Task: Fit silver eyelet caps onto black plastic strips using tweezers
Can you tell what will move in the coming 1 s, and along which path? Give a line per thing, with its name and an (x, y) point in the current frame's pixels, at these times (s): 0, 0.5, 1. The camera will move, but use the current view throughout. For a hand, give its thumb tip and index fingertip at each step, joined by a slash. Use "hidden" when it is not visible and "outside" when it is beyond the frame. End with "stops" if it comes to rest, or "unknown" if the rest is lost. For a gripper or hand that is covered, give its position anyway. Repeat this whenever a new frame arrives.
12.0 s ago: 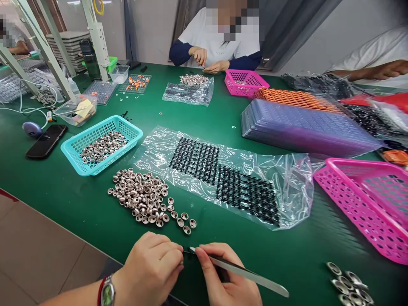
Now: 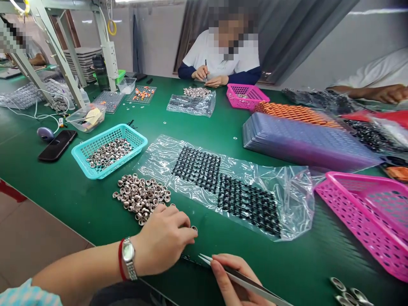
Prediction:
left hand: (190, 234)/(193, 235) (186, 260)/(197, 264) (182, 264)/(191, 272)

